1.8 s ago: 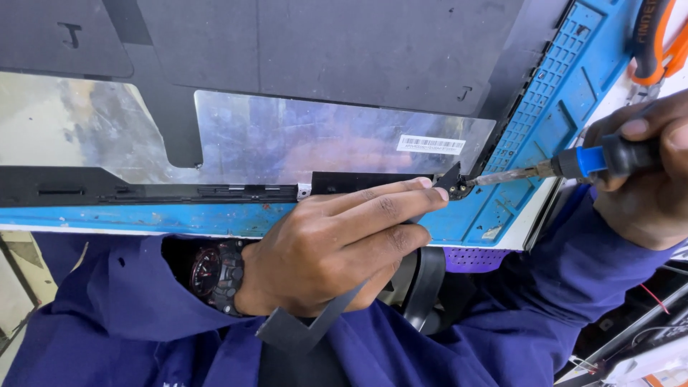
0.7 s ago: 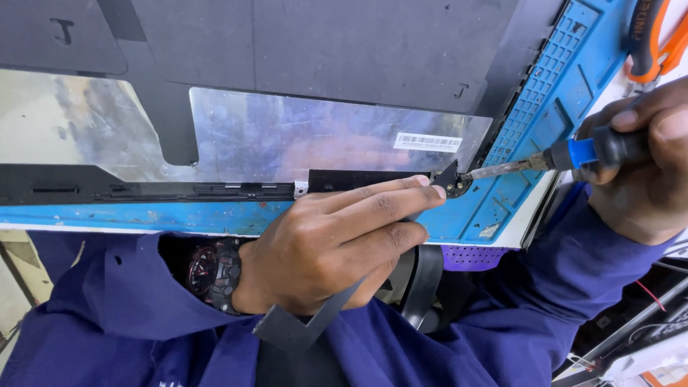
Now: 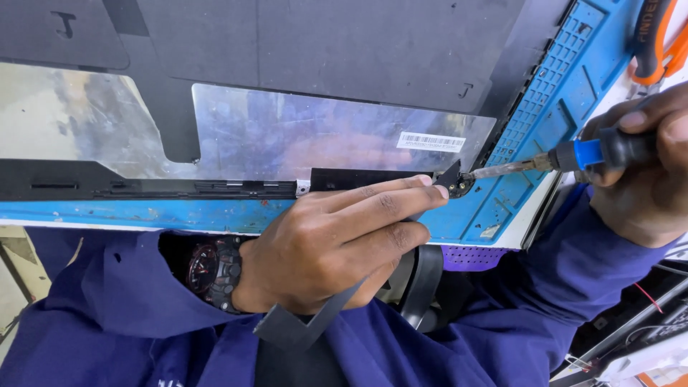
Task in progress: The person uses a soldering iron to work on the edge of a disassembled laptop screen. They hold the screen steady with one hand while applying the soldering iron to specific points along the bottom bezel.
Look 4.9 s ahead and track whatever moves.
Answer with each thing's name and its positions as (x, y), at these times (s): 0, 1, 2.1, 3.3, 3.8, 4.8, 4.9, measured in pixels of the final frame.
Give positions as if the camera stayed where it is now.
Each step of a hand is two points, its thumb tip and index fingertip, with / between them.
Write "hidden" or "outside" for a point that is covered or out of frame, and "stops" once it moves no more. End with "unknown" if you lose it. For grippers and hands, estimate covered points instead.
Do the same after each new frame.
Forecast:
blue and black soldering iron: (621, 149) (607, 132) outside (656, 140) (642, 141) (638, 153) (639, 153)
L-shaped black plastic strip: (344, 293) (373, 284) (378, 278) (374, 276) (371, 281) (366, 284) (365, 283)
left hand: (422, 232)/(425, 227) (422, 241)/(439, 252) (428, 245)/(444, 249) stops
right hand: (667, 123)/(633, 130) (638, 82)/(619, 91) outside outside outside/(683, 101) outside/(680, 116) outside/(680, 118)

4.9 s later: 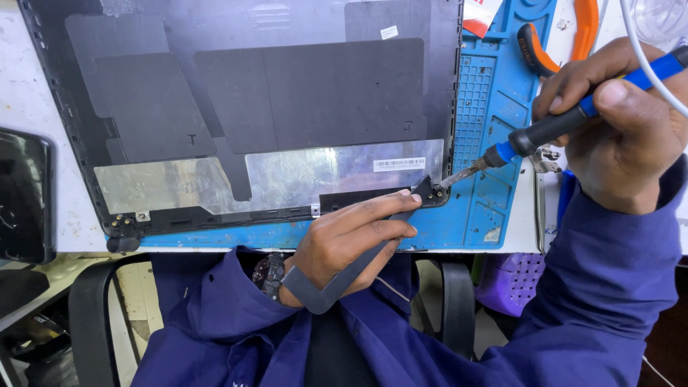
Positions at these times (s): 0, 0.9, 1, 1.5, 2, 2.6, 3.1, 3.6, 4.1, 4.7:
right hand: (602, 91)/(565, 102) (565, 100)/(580, 90) (560, 101)/(577, 90) (563, 90)/(571, 94) (560, 96)/(570, 94) (562, 97)/(574, 90) (558, 100)/(570, 93) (571, 98)/(578, 101) (561, 97)/(568, 103) (570, 89)/(576, 99)

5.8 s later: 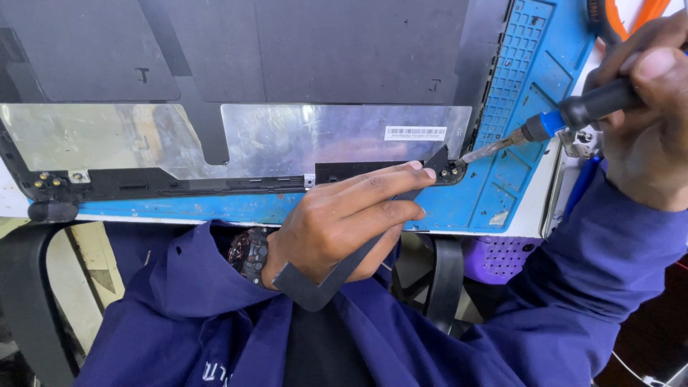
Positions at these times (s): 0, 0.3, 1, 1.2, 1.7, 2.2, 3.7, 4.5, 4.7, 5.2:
blue and black soldering iron: (595, 104) (601, 103) (618, 189) (615, 181) (598, 185) (595, 182) (589, 184) stops
L-shaped black plastic strip: (355, 257) (352, 261) (278, 285) (274, 275) (293, 247) (299, 238) (327, 223) (343, 231) stops
left hand: (404, 206)/(415, 216) (401, 209)/(411, 220) (343, 228)/(354, 225) (333, 232)/(349, 220) (357, 211)/(361, 206) (360, 202)/(364, 201) (366, 207)/(379, 194) (387, 215)/(393, 216) stops
right hand: (646, 57)/(641, 76) (655, 57)/(640, 76) (664, 171)/(661, 168) (663, 174)/(637, 173) (646, 180)/(630, 178) (638, 175)/(632, 176) (626, 182)/(622, 181) (621, 177)/(607, 179) (618, 170)/(616, 178) (626, 174)/(619, 178)

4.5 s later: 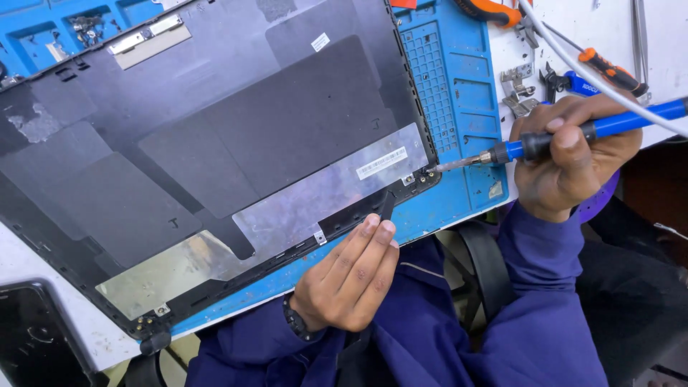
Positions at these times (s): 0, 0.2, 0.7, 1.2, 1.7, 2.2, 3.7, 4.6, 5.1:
right hand: (566, 125)/(563, 126) (559, 122)/(567, 124) (567, 121)/(570, 123) (560, 120)/(576, 119) (569, 117)/(568, 118) (563, 114)/(563, 123) (558, 123)/(557, 129) stops

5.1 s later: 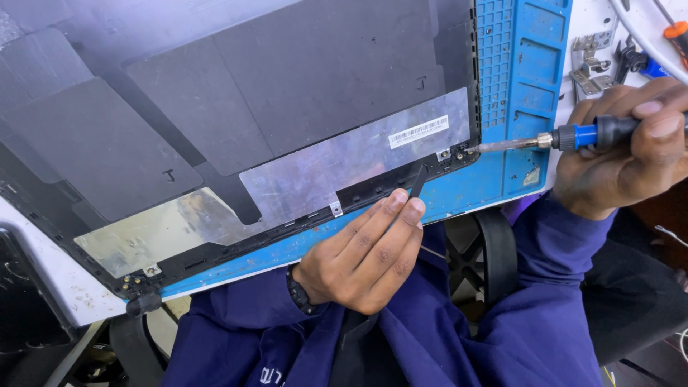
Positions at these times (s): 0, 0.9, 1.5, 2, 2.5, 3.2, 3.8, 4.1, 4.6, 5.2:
L-shaped black plastic strip: (380, 254) (379, 253) (377, 253) (378, 252) (379, 249) (377, 241) stops
right hand: (652, 115)/(636, 116) (649, 122)/(635, 120) (654, 121)/(633, 118) (661, 122)/(639, 116) (664, 123)/(641, 114) (649, 122)/(632, 121) (661, 121)/(636, 113) (649, 114)/(632, 113) (659, 117)/(635, 112) (656, 119)/(632, 113)

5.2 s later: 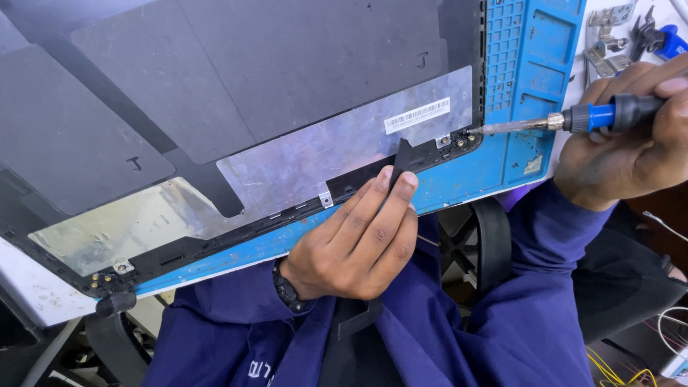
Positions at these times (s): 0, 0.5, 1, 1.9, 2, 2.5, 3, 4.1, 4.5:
blue and black soldering iron: (634, 113) (642, 112) (637, 114) (675, 138) outside (649, 33) (602, 26) (606, 29) (607, 30)
left hand: (410, 201)/(410, 206) (410, 200)/(410, 206) (412, 202)/(410, 205) (414, 204)/(414, 204) (413, 218)/(412, 204) (410, 216)/(402, 207) (413, 221)/(406, 213) (410, 225)/(405, 212) (409, 219)/(407, 209)
right hand: (680, 101)/(651, 93) (686, 101)/(659, 96) (676, 109)/(652, 99) outside/(665, 145) outside outside outside outside outside

